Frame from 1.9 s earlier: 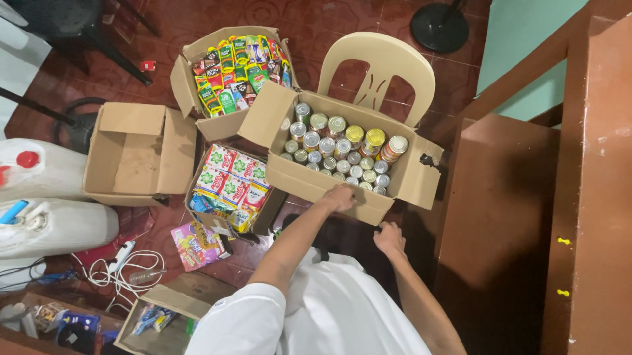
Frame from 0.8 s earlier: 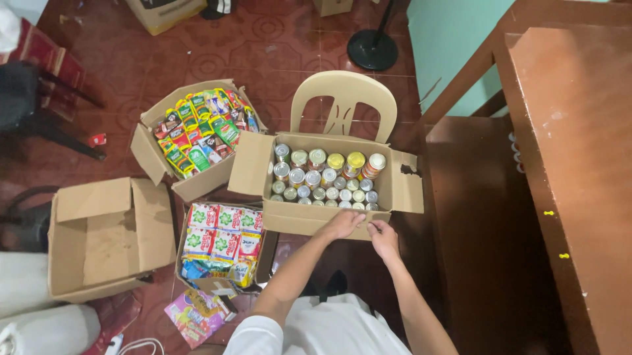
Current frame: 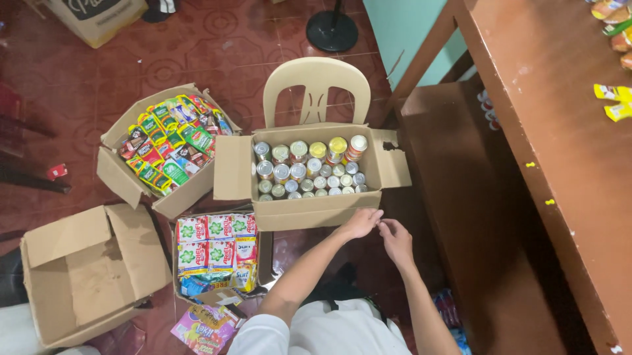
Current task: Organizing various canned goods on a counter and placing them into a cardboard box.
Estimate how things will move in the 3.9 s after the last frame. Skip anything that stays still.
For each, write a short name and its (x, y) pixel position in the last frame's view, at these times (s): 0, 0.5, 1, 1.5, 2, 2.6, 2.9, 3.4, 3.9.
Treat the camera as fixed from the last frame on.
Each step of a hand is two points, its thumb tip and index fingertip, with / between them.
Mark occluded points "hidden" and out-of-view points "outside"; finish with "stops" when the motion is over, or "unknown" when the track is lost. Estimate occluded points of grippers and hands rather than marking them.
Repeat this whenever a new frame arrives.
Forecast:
left hand: (382, 210)/(377, 221) (484, 197)/(474, 207) outside outside outside outside outside outside outside
right hand: (381, 223)/(382, 221) (483, 212)/(481, 205) outside outside outside outside outside outside outside

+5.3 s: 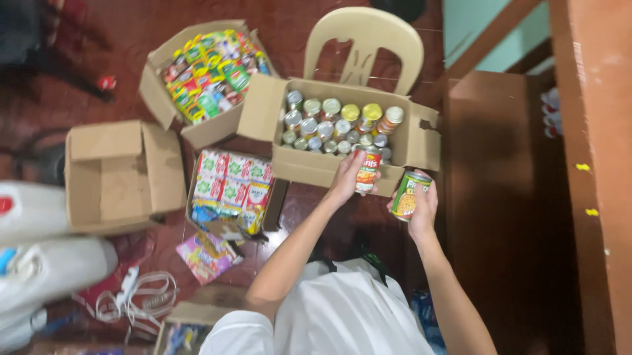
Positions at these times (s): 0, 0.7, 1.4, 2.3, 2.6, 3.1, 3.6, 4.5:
red Hunt's can: (366, 171) (357, 162) (381, 156) (335, 131) (318, 129) (322, 131) (319, 129) (319, 126)
green Fresca tuna can: (410, 195) (394, 162) (417, 143) (390, 125) (370, 122) (362, 129) (354, 127) (356, 128)
left hand: (362, 151)/(374, 158) (345, 147)/(360, 150) (369, 142)/(378, 144) (339, 122)/(324, 128) (326, 127)/(306, 129) (332, 137)/(320, 130) (328, 132)/(317, 131) (326, 128)/(314, 129)
right hand: (419, 183)/(414, 173) (410, 143)/(391, 149) (433, 123)/(412, 131) (389, 117)/(396, 109) (363, 118)/(372, 110) (353, 128)/(367, 115) (349, 127)/(358, 113) (350, 127)/(360, 113)

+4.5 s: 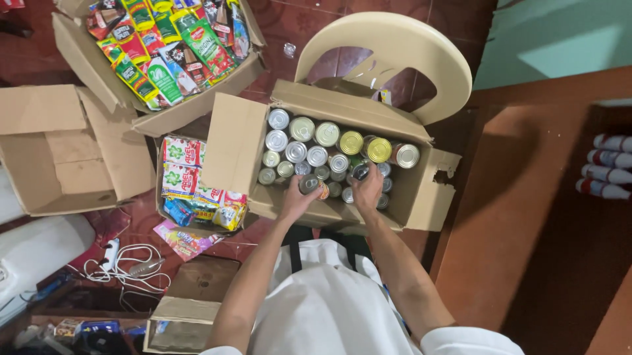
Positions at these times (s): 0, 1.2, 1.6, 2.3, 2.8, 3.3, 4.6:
red Hunt's can: (312, 185) (365, 204) (376, 204) (378, 184) (374, 182) (372, 177) (378, 207)
left hand: (321, 189)/(306, 177) (367, 211)/(362, 189) (375, 216)/(373, 195) (375, 206)/(366, 193) (372, 205)/(362, 190) (372, 206)/(360, 190) (368, 222)/(361, 219)
right hand: (352, 179)/(368, 162) (366, 201)/(369, 187) (368, 208)/(373, 191) (370, 189)/(382, 174) (367, 186)/(376, 172) (366, 181)/(379, 169) (384, 221)/(383, 213)

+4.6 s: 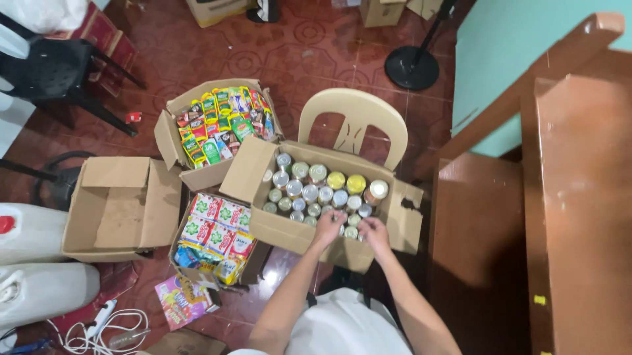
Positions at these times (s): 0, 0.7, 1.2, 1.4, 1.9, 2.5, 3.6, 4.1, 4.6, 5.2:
red and yellow can: hidden hidden hidden hidden outside outside outside outside outside (378, 294)
left hand: (346, 215)/(341, 217) (365, 215)/(375, 223) (486, 254)/(501, 264) (585, 330)/(600, 334) outside outside outside outside outside (373, 297)/(375, 272)
right hand: (361, 222)/(361, 219) (372, 254)/(375, 246) (503, 290)/(512, 275) outside/(619, 349) outside outside outside outside outside (364, 305)/(387, 288)

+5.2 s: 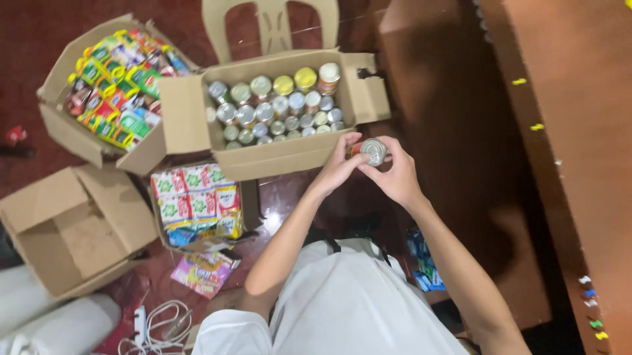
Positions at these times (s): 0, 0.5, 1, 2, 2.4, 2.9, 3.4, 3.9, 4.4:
red and yellow can: (368, 152) (317, 158) (318, 118) (326, 103) (325, 105) (330, 101) stops
left hand: (365, 157)/(357, 138) (312, 159)/(304, 153) (318, 121)/(310, 121) (331, 117)/(325, 115) (330, 120)/(325, 117) (332, 122)/(328, 117) (317, 137)/(314, 138) (318, 161)/(326, 156) (423, 121)/(431, 109)
right hand: (361, 166)/(375, 140) (308, 172)/(317, 145) (314, 125)/(318, 100) (328, 101)/(324, 82) (331, 107)/(325, 93) (333, 114)/(325, 95) (323, 139)/(325, 134) (341, 151)/(341, 145) (463, 159)/(464, 143)

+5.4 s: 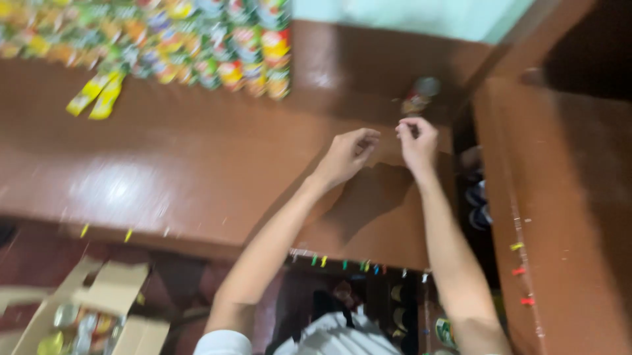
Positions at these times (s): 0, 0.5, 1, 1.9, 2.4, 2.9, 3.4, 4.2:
red Hunt's can: (420, 97) (420, 97) (423, 96) (236, 173) outside outside outside outside
left hand: (372, 146)/(377, 134) (407, 125)/(404, 94) (404, 134)/(408, 95) (258, 197)/(231, 148) (75, 345)/(86, 338) outside outside outside
right hand: (402, 124)/(401, 122) (414, 126)/(440, 107) (410, 126)/(432, 96) (249, 174)/(266, 142) outside/(58, 345) outside outside outside

